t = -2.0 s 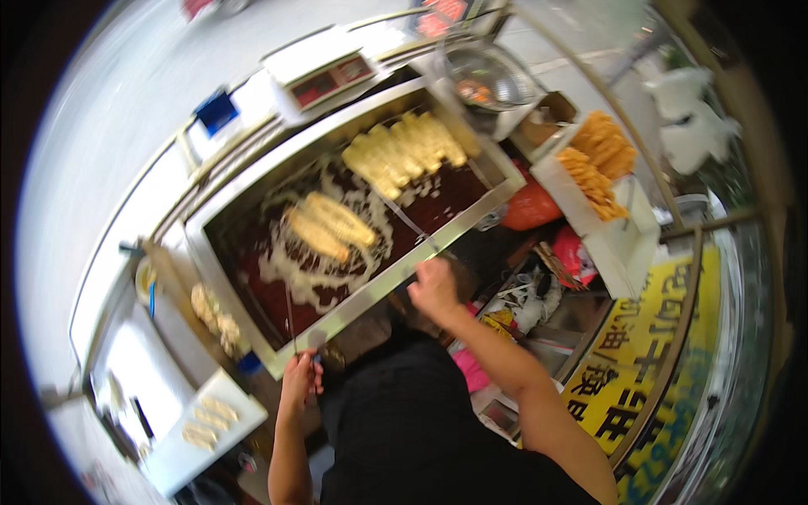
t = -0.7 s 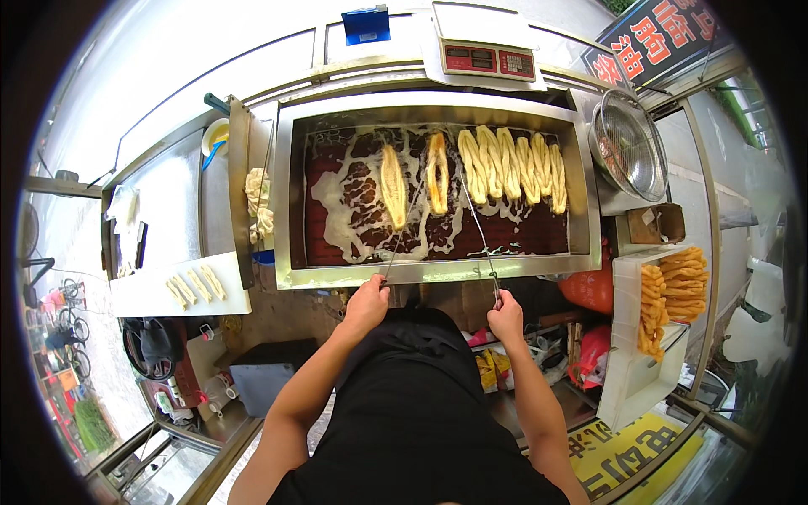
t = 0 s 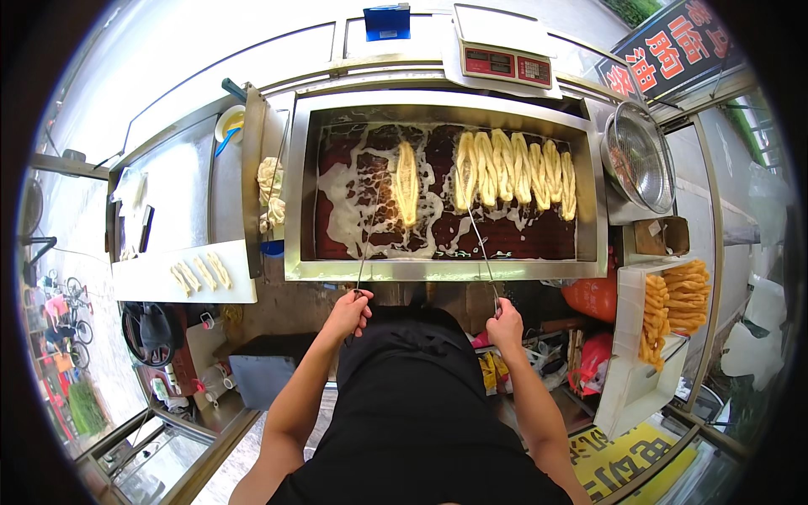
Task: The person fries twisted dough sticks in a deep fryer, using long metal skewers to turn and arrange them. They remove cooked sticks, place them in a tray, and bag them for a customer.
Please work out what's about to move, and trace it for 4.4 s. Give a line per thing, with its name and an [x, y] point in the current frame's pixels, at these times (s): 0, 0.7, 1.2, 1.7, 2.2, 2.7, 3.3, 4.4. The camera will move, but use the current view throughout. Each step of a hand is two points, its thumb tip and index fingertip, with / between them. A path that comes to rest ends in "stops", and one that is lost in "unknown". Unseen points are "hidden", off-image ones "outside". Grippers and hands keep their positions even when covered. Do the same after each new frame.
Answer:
thin metal skewer with loop handle: [364, 255] [393, 249] [393, 242] [354, 237] [352, 247] [365, 248] [368, 251] [394, 224]
long metal skewer with dark handle: [482, 249] [493, 243] [470, 235] [471, 245] [476, 249] [475, 247] [477, 242] [461, 250]
twisted dough stick: [405, 183] [422, 179] [434, 175] [453, 174] stops
twisted dough stick: [379, 192] [379, 192] [384, 195] [383, 198] [384, 191] [384, 187] [393, 172] [432, 172]
left hand: [366, 297]/[372, 295] [378, 298]/[372, 288] [383, 293]/[384, 289] [350, 298]/[350, 294] [348, 302]/[360, 299] [359, 308]/[357, 301] [353, 317]/[352, 311] [382, 275]/[381, 271]

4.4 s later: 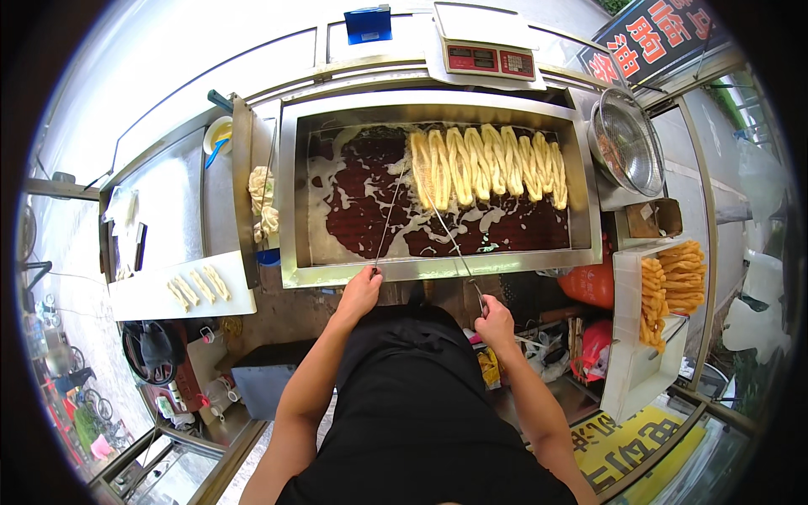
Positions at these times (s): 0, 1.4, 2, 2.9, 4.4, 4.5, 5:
thin metal skewer with loop handle: [388, 225] [408, 216] [528, 200] [528, 203] [523, 189] [524, 191] [501, 202]
long metal skewer with dark handle: [456, 246] [443, 243] [445, 258] [446, 271] [441, 269] [442, 271] [441, 259]
left hand: [379, 277]/[378, 273] [396, 271]/[396, 269] [509, 227]/[500, 233] [519, 226]/[519, 234] [516, 214]/[517, 221] [517, 210]/[520, 217] [484, 238]/[475, 246]
right hand: [485, 316]/[484, 299] [455, 306]/[458, 293] stops

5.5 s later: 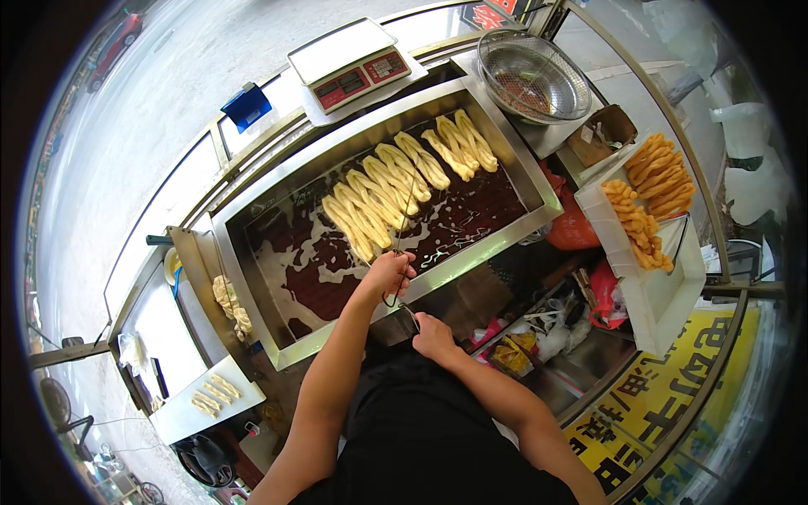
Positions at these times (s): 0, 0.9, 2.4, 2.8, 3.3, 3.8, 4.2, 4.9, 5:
thin metal skewer with loop handle: [404, 223] [380, 229] [377, 258] [373, 257] [368, 260] [358, 256] [349, 260] [352, 261] [346, 270]
long metal skewer with dark handle: [395, 297] [388, 286] [380, 286] [380, 284] [378, 282] [377, 286] [435, 240] stops
twisted dough stick: [404, 172] [404, 172] [387, 177] [394, 173] stops
left hand: [406, 255]/[414, 258] [385, 276]/[388, 279] [383, 298]/[392, 296] [383, 297]/[387, 298] [376, 304]/[380, 310] [370, 305]/[374, 304] [362, 303]/[369, 304] [365, 307]/[371, 307] [358, 316]/[365, 316]
right hand: [420, 331]/[420, 321] [423, 332]/[420, 319] [424, 335]/[419, 321] [425, 332]/[420, 317] [425, 330]/[419, 316] [425, 336]/[419, 322] [475, 309]/[471, 292] [473, 300]/[470, 284] [475, 302]/[471, 286]

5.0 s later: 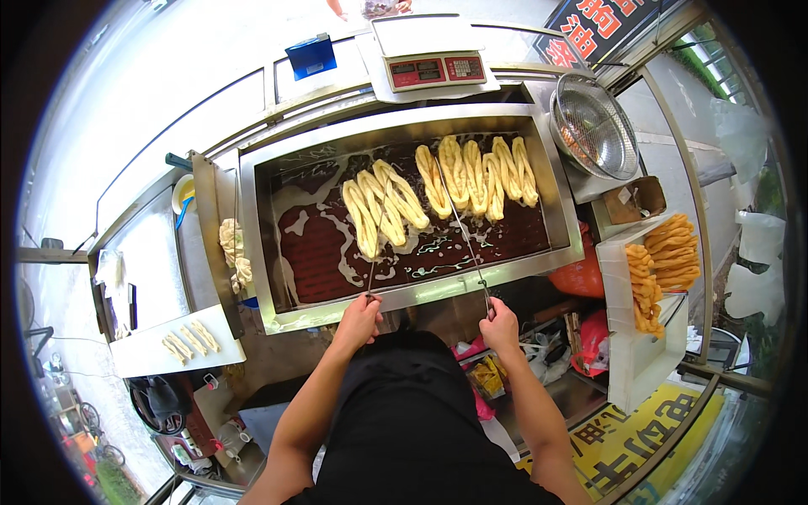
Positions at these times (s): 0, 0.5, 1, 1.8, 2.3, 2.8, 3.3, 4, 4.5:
thin metal skewer with loop handle: [375, 252] [368, 265] [333, 285] [308, 301] [322, 314] [336, 298] [354, 285] [286, 287] [287, 276]
long metal skewer with dark handle: [468, 244] [458, 257] [460, 264] [451, 273] [445, 280] [436, 276] [404, 274] [385, 264] [389, 277]
twisted dough stick: [381, 208] [381, 208] [381, 208] [399, 218] [396, 202] stops
twisted dough stick: [401, 194] [399, 198] [421, 199] stops
twisted dough stick: [361, 218] [361, 218] [361, 218] [361, 218] [330, 236] [369, 221] [375, 201] stops
left hand: [376, 302]/[380, 303] [364, 317]/[372, 318] [337, 343]/[342, 342] [319, 351]/[329, 349] [329, 363]/[341, 361] [343, 362]/[348, 359] [356, 333]/[367, 332] [301, 323]/[307, 327] [295, 325]/[295, 334]
right hand: [488, 318]/[488, 301] [486, 326]/[486, 308] [488, 330]/[488, 310] [483, 339]/[481, 318] [485, 344]/[482, 325] [480, 344]/[476, 325] [436, 331]/[434, 312] [400, 308]/[408, 294] [389, 313]/[411, 303]

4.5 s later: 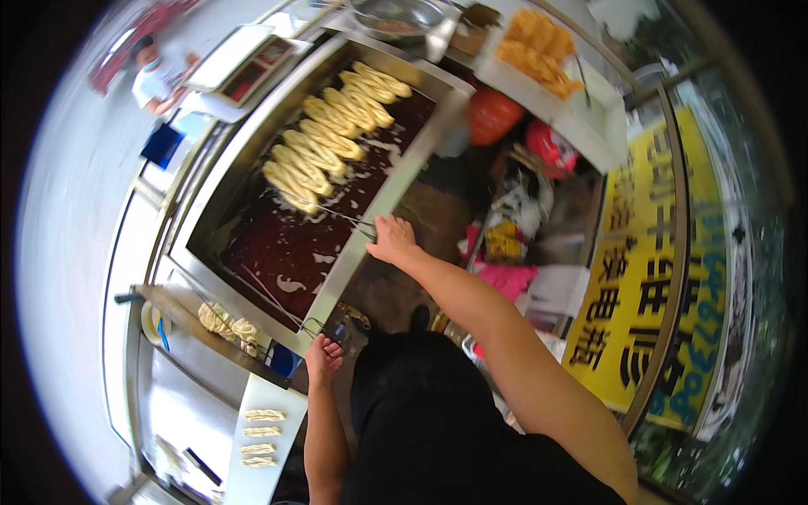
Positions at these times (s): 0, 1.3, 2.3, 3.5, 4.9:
thin metal skewer with loop handle: [278, 303] [262, 296] [262, 296] [262, 296] hidden
grey-white hand towel: [555, 293] [555, 293] [537, 294] [524, 258] [544, 298]
left hand: [319, 333]/[327, 341] [510, 301]/[515, 289] [574, 318]/[571, 330] [566, 265]/[571, 262] [533, 209]/[533, 208]
right hand: [372, 244]/[381, 222] [547, 298]/[541, 297] [587, 306]/[577, 298] [605, 291]/[570, 260] [556, 288]/[566, 289]

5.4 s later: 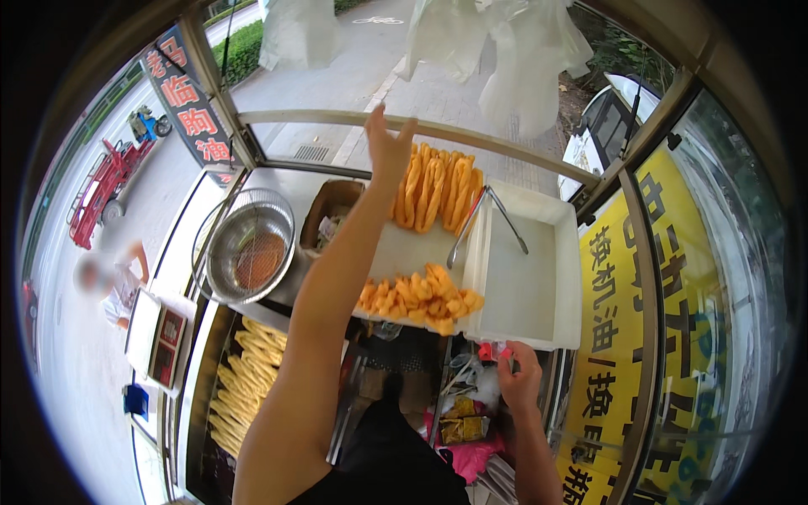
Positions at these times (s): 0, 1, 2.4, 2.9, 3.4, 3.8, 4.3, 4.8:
translucent plastic bag: hidden [415, 27] [426, 99] [372, 161] [343, 257] [361, 241] [358, 239] [362, 234]
left hand: [413, 127]/[383, 110] [389, 49]/[391, 51] [397, 112]/[399, 114] [343, 188]/[352, 187] [285, 249]/[297, 242] [301, 243]/[310, 231] [306, 230]/[315, 236] [318, 216]/[323, 221]
right hand: [506, 361]/[513, 348] [432, 72]/[431, 68] [398, 168]/[405, 163] [392, 99]/[389, 73] [402, 250]/[395, 242] [407, 252]/[403, 257] [415, 252]/[414, 252] [411, 242]/[413, 248]

